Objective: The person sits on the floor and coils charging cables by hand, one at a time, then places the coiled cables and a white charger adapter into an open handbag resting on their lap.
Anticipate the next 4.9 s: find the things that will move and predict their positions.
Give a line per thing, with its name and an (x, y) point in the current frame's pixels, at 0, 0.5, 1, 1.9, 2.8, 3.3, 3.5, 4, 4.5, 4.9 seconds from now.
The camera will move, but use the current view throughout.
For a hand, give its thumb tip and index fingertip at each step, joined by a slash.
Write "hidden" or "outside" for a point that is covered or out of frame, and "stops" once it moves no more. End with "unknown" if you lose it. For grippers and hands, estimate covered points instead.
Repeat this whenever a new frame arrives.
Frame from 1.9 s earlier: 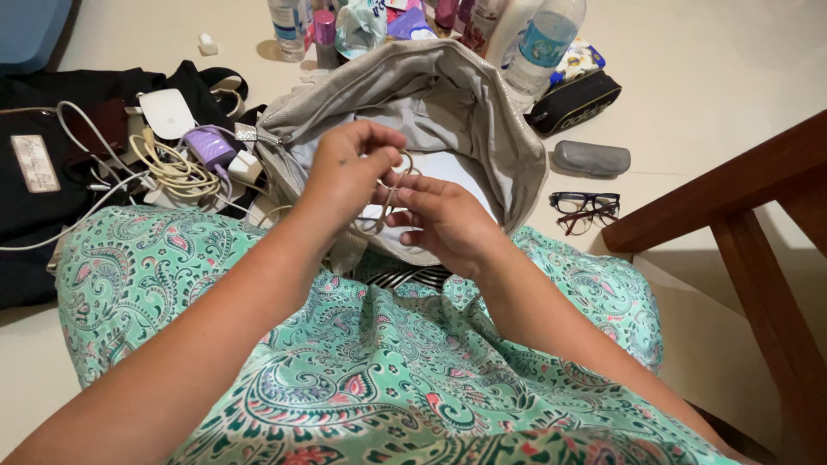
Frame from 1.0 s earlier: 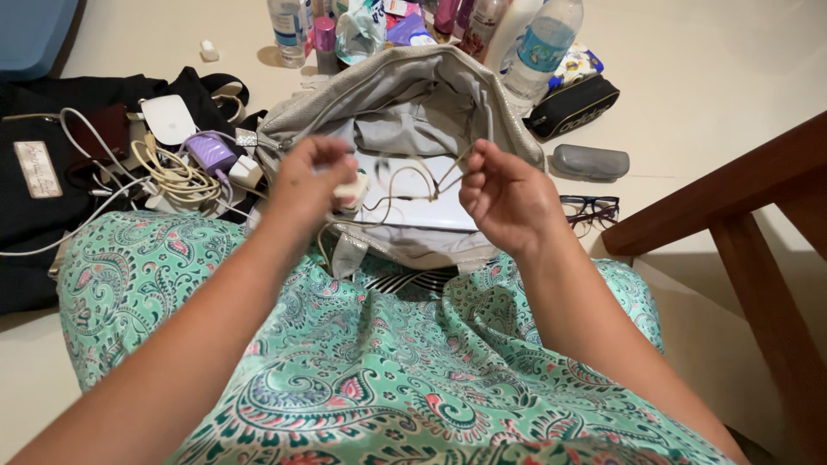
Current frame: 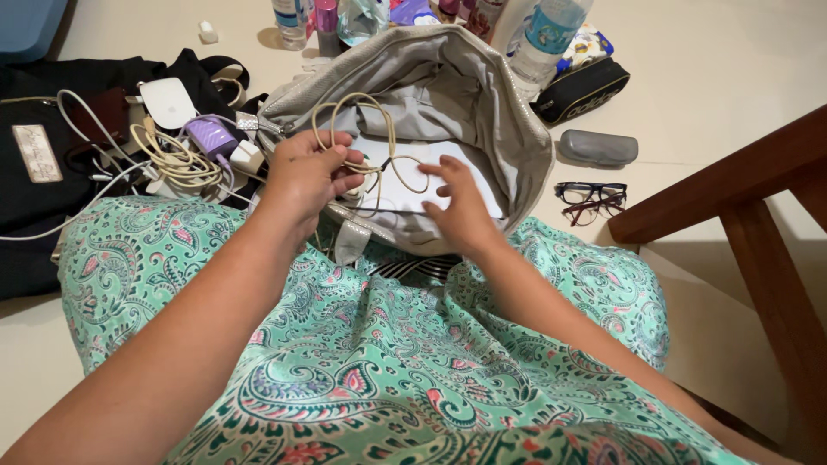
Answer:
beige charging cable with black tape and white adapter: (375, 158) (384, 161) (396, 147) (375, 154) (387, 177) (429, 154) (431, 151) (389, 184) (389, 172) (403, 175)
left hand: (343, 147)/(349, 143) (377, 181)/(375, 166) (404, 152)/(388, 158) (341, 81)/(352, 94) (347, 104)/(357, 114) (370, 183)/(364, 174) (345, 181)/(342, 174) (354, 168)/(356, 165) (386, 186)/(386, 179) (381, 176)/(385, 171)
right hand: (421, 205)/(420, 169) (404, 171)/(406, 161) (409, 166)/(407, 160) (416, 166)/(418, 144) (421, 140)/(413, 142) (510, 78)/(492, 83) (578, 84)/(562, 80) (490, 201)/(483, 183) (390, 213)/(387, 197) (406, 208)/(401, 195)

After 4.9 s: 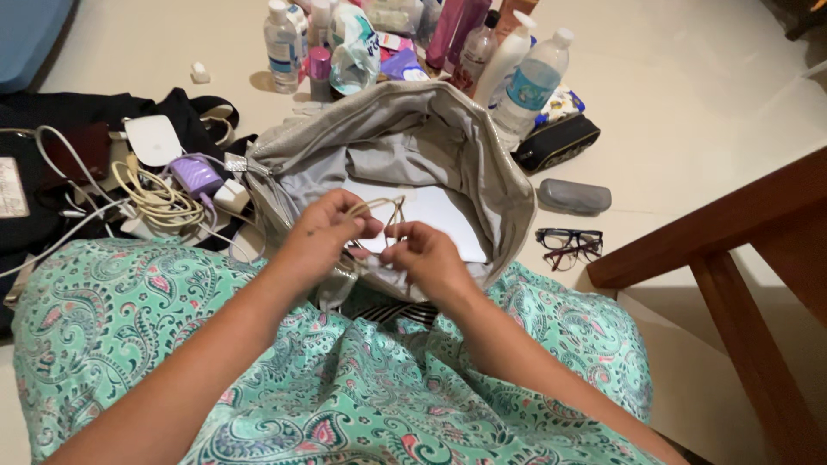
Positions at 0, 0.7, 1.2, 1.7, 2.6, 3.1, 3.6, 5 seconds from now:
beige charging cable with black tape and white adapter: (385, 220) (387, 223) (385, 221) (370, 230) (351, 237) (380, 205) (406, 201) (427, 224)
left hand: (363, 222)/(367, 215) (340, 214)/(341, 213) (334, 204)/(334, 206) (358, 231)/(353, 224) (331, 213)/(335, 224) (312, 200)/(316, 209) (308, 189)/(307, 198) (396, 208)/(383, 177)
right hand: (388, 252)/(383, 238) (416, 215)/(412, 221) (432, 203)/(427, 213) (401, 185)/(396, 191) (366, 261)/(364, 248) (484, 180)/(477, 179) (551, 151)/(542, 147) (511, 173)/(495, 176)

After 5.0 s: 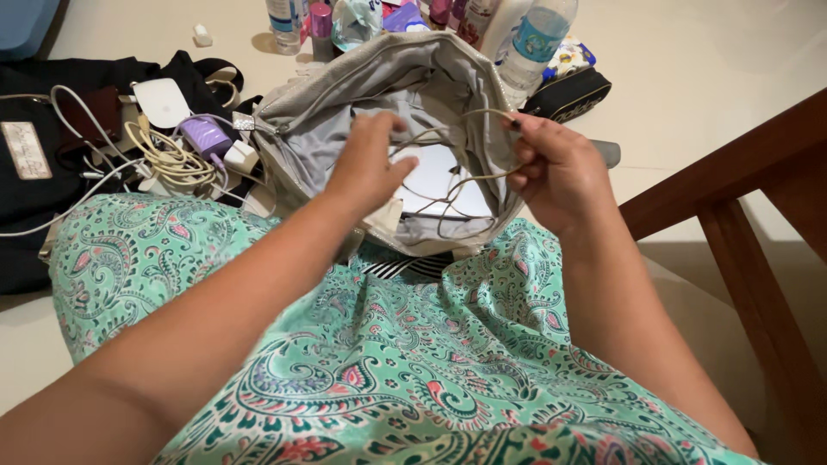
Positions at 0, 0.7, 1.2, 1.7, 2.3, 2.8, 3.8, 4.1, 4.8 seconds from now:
beige charging cable with black tape and white adapter: (442, 174) (417, 176) (395, 173) (377, 177) (359, 199) (357, 197) (359, 209) (387, 203) (401, 156)
left hand: (410, 162)/(397, 130) (384, 148)/(375, 140) (349, 145)/(344, 142) (294, 140)/(289, 143) (304, 144)/(298, 147) (328, 141)/(324, 142) (323, 173)/(318, 173) (307, 154)/(294, 130) (407, 89)/(408, 93)
right hand: (529, 119)/(512, 122) (490, 142)/(479, 114) (453, 138)/(456, 131) (567, 141)/(554, 148) (530, 156)/(535, 137) (377, 177)/(350, 149) (361, 178)/(357, 191) (482, 96)/(474, 113) (470, 75)/(448, 91)

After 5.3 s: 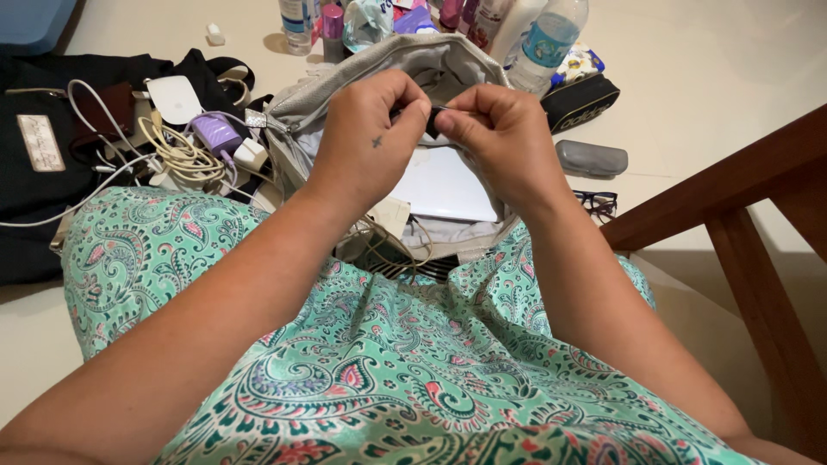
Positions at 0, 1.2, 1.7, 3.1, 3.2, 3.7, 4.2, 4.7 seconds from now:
beige charging cable with black tape and white adapter: (411, 161) (409, 159) (410, 169) (410, 198) (410, 207) (411, 220) (423, 206) (425, 208)
left hand: (425, 103)/(421, 114) (419, 113)/(416, 123) (427, 113)/(426, 111) (424, 130)/(420, 126) (424, 127)/(416, 131) (419, 108)/(406, 122) (378, 77)/(368, 107) (369, 95)/(377, 124)
right hand: (443, 115)/(446, 122) (440, 139)/(444, 116) (433, 127)/(436, 134) (435, 124)/(440, 135) (433, 120)/(435, 137) (423, 121)/(435, 121) (443, 144)/(439, 119) (470, 129)/(462, 107)

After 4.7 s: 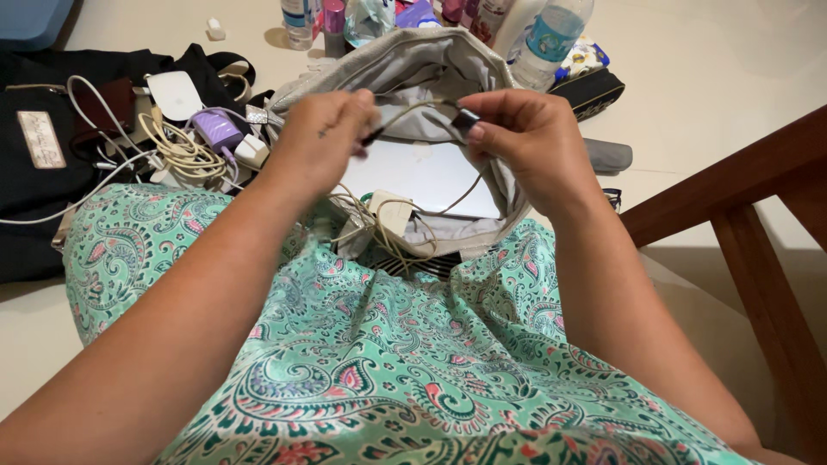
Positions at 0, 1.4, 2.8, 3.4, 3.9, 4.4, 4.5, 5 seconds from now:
beige charging cable with black tape and white adapter: (426, 207) (425, 199) (430, 208) (415, 192) (415, 194) (418, 187) (418, 187) (421, 193)
left hand: (371, 93)/(379, 123) (410, 98)/(401, 86) (434, 111)/(440, 95) (409, 85)/(408, 89) (420, 103)/(424, 118) (414, 104)/(410, 114) (405, 98)/(403, 106) (409, 105)/(398, 118)
right hand: (472, 127)/(463, 105) (448, 121)/(451, 135) (487, 91)/(475, 119) (491, 94)/(479, 120) (470, 98)/(461, 120) (432, 131)/(433, 118) (437, 127)/(436, 115) (430, 110)/(431, 118)

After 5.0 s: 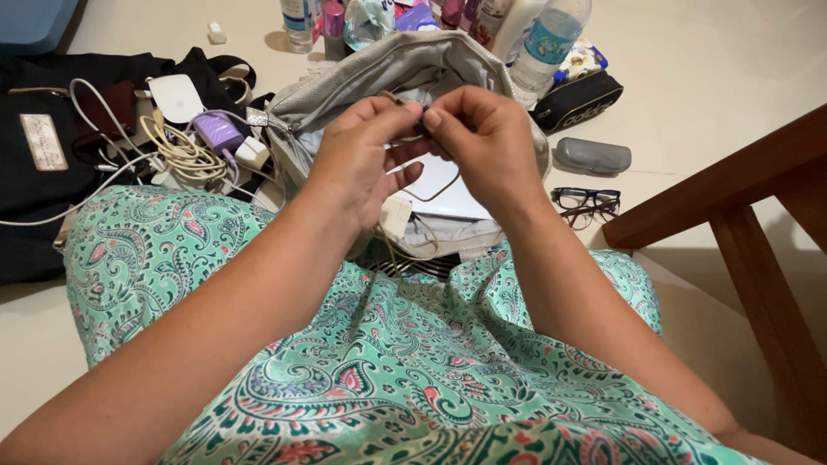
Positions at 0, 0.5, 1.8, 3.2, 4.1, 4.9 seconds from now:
beige charging cable with black tape and white adapter: (420, 196) (416, 185) (427, 207) (435, 200) (428, 216) (419, 214)
left hand: (409, 107)/(397, 121) (413, 116)/(405, 131) (404, 118)/(402, 105) (412, 116)/(413, 124) (405, 115)/(406, 121) (408, 116)/(414, 124)

